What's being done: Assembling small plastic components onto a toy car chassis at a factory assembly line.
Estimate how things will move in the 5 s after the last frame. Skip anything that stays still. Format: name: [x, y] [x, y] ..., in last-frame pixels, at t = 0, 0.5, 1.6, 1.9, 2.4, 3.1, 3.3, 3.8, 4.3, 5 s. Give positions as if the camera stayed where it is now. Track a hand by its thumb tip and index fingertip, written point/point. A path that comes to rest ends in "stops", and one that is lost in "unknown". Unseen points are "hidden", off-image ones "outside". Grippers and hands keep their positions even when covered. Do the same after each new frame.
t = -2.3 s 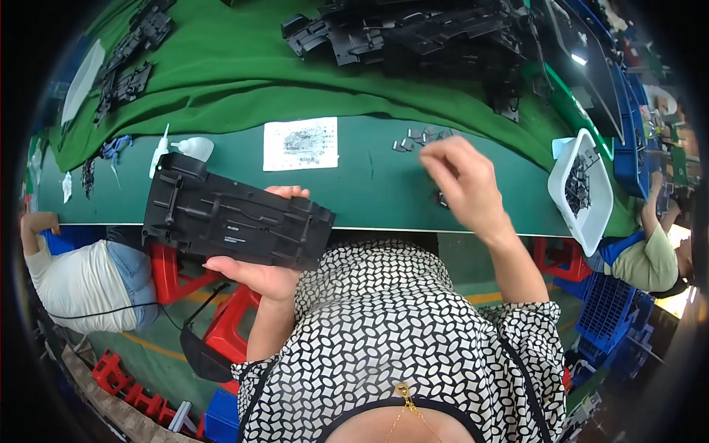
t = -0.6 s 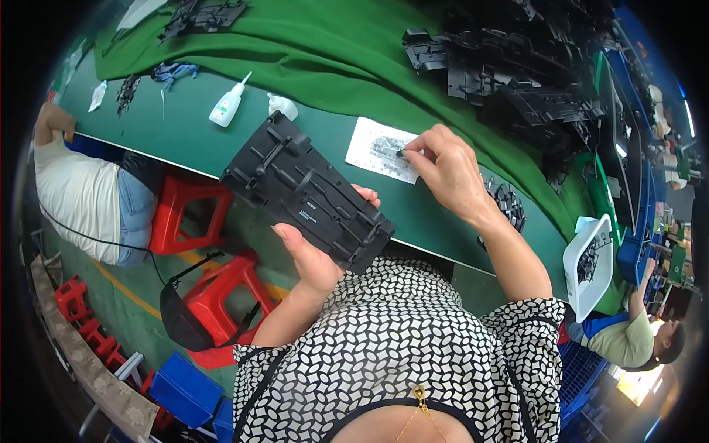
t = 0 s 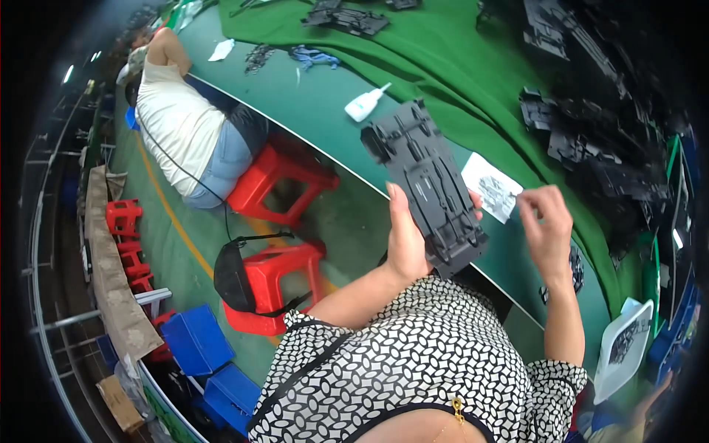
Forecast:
black toy car chassis: [427, 186] [448, 175] [469, 175] [430, 158] [427, 164] [407, 96] outside outside outside outside
small black plastic part: [516, 197] [481, 265] [461, 266] [469, 259] [469, 262] hidden hidden hidden hidden hidden
left hand: [379, 182]/[463, 182] [413, 154]/[489, 169] [440, 165]/[501, 185] [408, 184]/[479, 160] [425, 218]/[472, 160] [376, 56]/[435, 53] outside outside [503, 47]/[486, 46] [413, 23]/[395, 23]
right hand: [526, 203]/[527, 198] [492, 272]/[495, 262] [482, 289]/[478, 271] [493, 271]/[496, 261] [473, 266]/[465, 274] [506, 270]/[496, 277] [504, 270]/[493, 278] [503, 267]/[492, 274] [519, 276]/[508, 282] [519, 269]/[513, 274]

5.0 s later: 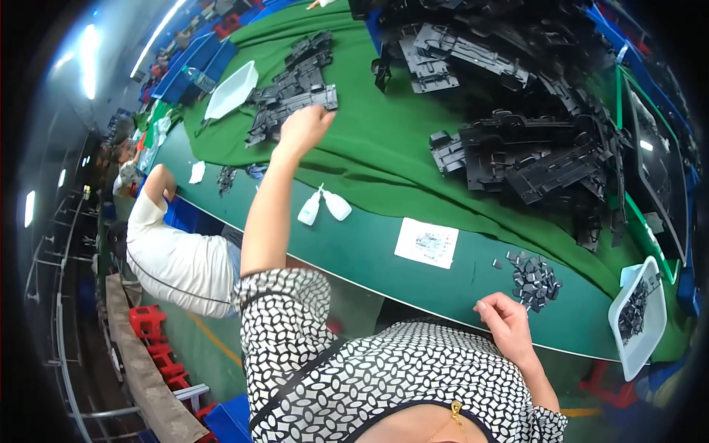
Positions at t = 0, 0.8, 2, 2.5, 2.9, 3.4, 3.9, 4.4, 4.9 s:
black toy car chassis: hidden hidden [568, 81] [463, 258] [413, 286] [397, 312] [357, 278] [365, 269] [367, 265]
small black plastic part: [496, 264] [496, 264] [496, 264] [496, 264] [496, 264] [496, 264] [496, 263] [500, 265] [477, 260]
left hand: [334, 119]/[323, 122] [342, 211]/[332, 199] [350, 243]/[350, 232] [391, 257]/[431, 252] [442, 286]/[431, 243] [403, 356]/[379, 265] [318, 296]/[368, 254] [332, 281]/[379, 251] [337, 274]/[392, 253]
right hand: [480, 308]/[479, 313] [465, 324]/[465, 321] [596, 100]/[588, 102] [496, 251]/[495, 257] [455, 294]/[456, 300] [449, 326]/[436, 327] [501, 267]/[498, 255] [504, 270]/[506, 262] [499, 264]/[499, 258]

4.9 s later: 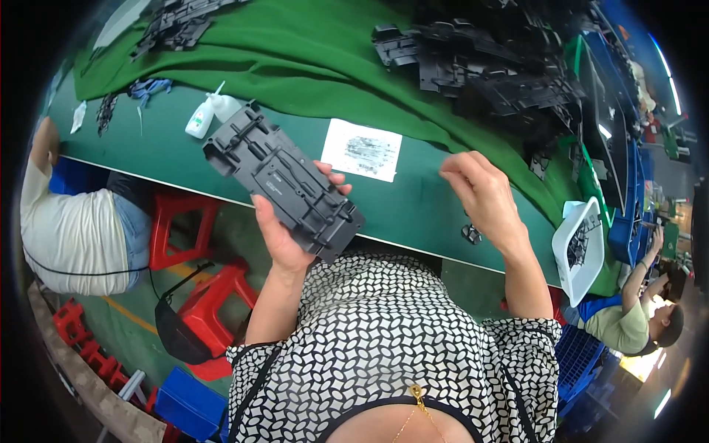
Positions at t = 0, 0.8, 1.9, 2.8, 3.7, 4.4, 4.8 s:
black toy car chassis: [284, 181] [282, 182] [281, 185] [285, 190] [285, 196] [311, 260] [289, 200]
small black plastic part: [424, 170] [371, 157] [374, 158] [387, 238] [382, 239] [402, 238] hidden
left hand: [243, 198]/[316, 161] [249, 202]/[322, 164] [242, 204]/[314, 160] [228, 233]/[330, 167] [252, 259]/[346, 170] [282, 350]/[380, 226] [239, 241]/[311, 168]
right hand: [451, 176]/[451, 169] [398, 166]/[388, 157] [400, 166]/[391, 159] [408, 249]/[403, 235] [407, 245]/[402, 235] [395, 244]/[394, 259] [436, 222]/[436, 218]

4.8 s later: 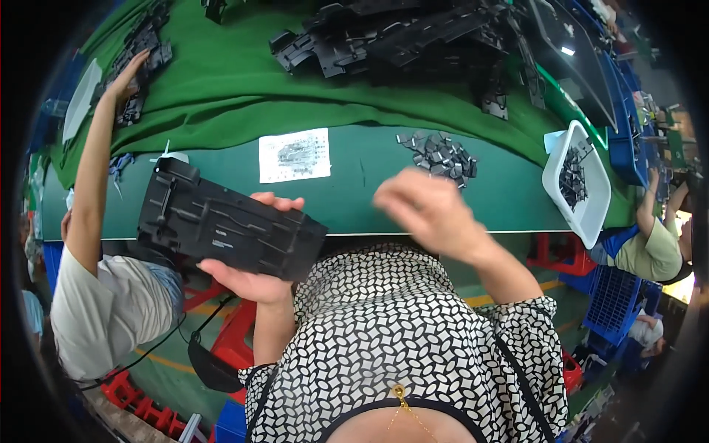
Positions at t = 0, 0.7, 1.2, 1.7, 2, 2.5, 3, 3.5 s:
black toy car chassis: [230, 225] [236, 211] [235, 206] [233, 205] [234, 204] [235, 205] [254, 190] [263, 181]
small black plastic part: hidden hidden [312, 159] [312, 160] [307, 153] [317, 162] [321, 237] [311, 257]
left hand: [199, 270]/[242, 191] [202, 243]/[241, 183] [205, 236]/[262, 178] [206, 235]/[262, 178] [208, 234]/[262, 178] [208, 230]/[262, 178] [210, 201]/[274, 155] [218, 197]/[287, 152]
right hand: [386, 202]/[385, 198] [412, 134]/[408, 128] [328, 157]/[319, 153] [324, 158]/[323, 153] [321, 152]/[322, 147] [334, 163]/[329, 161] [335, 236]/[328, 226] [346, 260]/[322, 249]

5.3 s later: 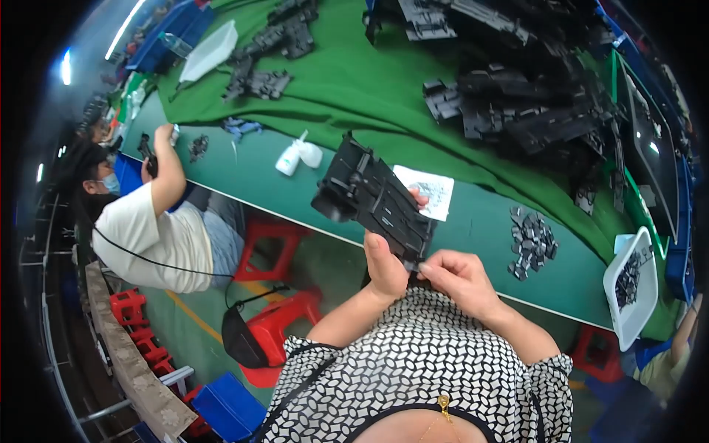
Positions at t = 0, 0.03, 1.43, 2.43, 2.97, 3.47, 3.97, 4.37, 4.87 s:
black toy car chassis: hidden hidden [514, 43] [392, 213] [381, 228] [379, 224] stops
small black plastic part: hidden hidden hidden hidden [510, 210] [479, 206] [432, 192] [428, 195] [431, 198]
left hand: [352, 236]/[398, 186] [346, 228]/[397, 183] [500, 56]/[495, 48] [365, 202]/[391, 177] [322, 212]/[393, 199] [329, 211]/[392, 194] [328, 218]/[395, 202] unknown
right hand: [426, 268]/[423, 279] [427, 266]/[424, 279] [469, 277]/[459, 283] [555, 240]/[554, 239] [518, 217]/[522, 211] [486, 208]/[485, 203] [442, 197]/[440, 188] [446, 202]/[441, 196] [444, 200]/[439, 195]

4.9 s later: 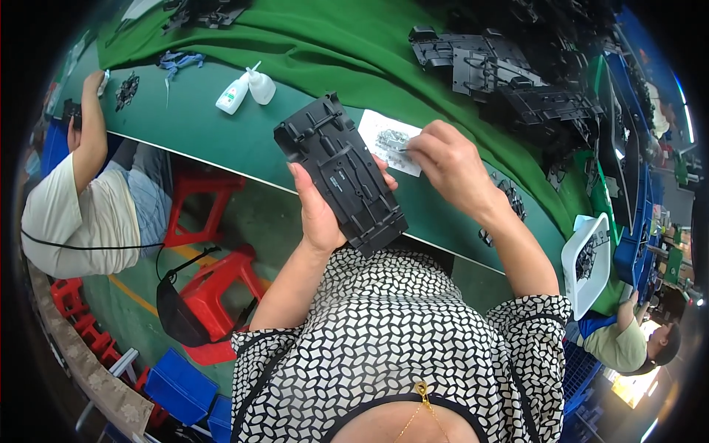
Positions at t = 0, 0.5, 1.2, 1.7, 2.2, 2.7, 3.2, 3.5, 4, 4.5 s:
black toy car chassis: [340, 175] [340, 174] [341, 174] [337, 173] [339, 171] [344, 172] [341, 190] [359, 200] [325, 173] [325, 170]
small black plastic part: [403, 151] [405, 146] [403, 157] [422, 187] [414, 221] [411, 226] [416, 227] [419, 229] hidden hidden
left hand: [282, 165]/[368, 153] [283, 165]/[369, 153] [282, 165]/[368, 153] [273, 159]/[357, 138] [266, 167]/[366, 139] [268, 176]/[374, 145] [249, 242]/[381, 161] [262, 256]/[403, 183] [251, 176]/[331, 135] [261, 166]/[324, 129]
right hand: [418, 154]/[413, 148] [423, 154]/[421, 149] [425, 169]/[423, 165] [437, 190]/[436, 185] [438, 238]/[432, 223] [435, 241]/[425, 226] [424, 233]/[418, 241] [426, 233]/[421, 248] [471, 216]/[470, 214] [492, 186]/[491, 177]

